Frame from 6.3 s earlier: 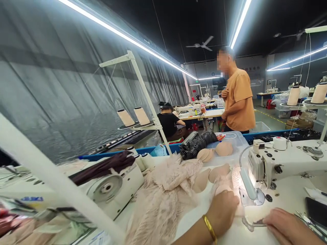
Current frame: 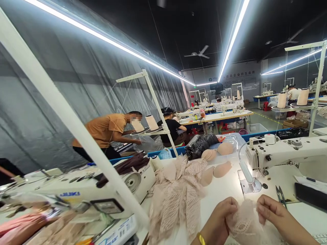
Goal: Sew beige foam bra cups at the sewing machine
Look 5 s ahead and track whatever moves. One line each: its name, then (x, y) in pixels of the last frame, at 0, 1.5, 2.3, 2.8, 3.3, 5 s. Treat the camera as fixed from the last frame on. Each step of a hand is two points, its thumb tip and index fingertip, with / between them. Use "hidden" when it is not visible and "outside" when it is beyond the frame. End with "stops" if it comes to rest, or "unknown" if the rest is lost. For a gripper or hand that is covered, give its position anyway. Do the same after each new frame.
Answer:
beige lace bra piece: (246, 223) (246, 217) (249, 230) (236, 199) (248, 198) (252, 199)
beige foam bra cup: (222, 169) (226, 192) (243, 219) (232, 195) (242, 192) (249, 193)
left hand: (238, 205)/(235, 212) (221, 185)/(222, 190) (249, 216)/(245, 204) (238, 216)/(241, 207) (245, 202)/(244, 206) unknown
right hand: (257, 203)/(260, 216) (255, 198)/(253, 204) (254, 204)/(249, 207) (246, 203)/(242, 209) (262, 196)/(256, 198) (261, 195)/(258, 200)

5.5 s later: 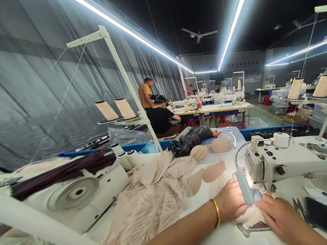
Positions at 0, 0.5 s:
beige lace bra piece: (250, 214) (243, 199)
beige foam bra cup: (247, 210) (241, 195)
left hand: (249, 206)/(248, 206) (240, 198)/(242, 198)

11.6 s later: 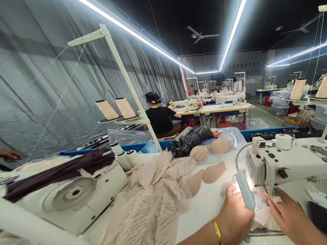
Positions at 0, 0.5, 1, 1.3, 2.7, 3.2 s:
beige lace bra piece: hidden hidden hidden hidden (154, 242) outside
right hand: (269, 202)/(260, 195) (269, 201)/(260, 196) (272, 221)/(267, 229) (270, 221)/(264, 226) unknown

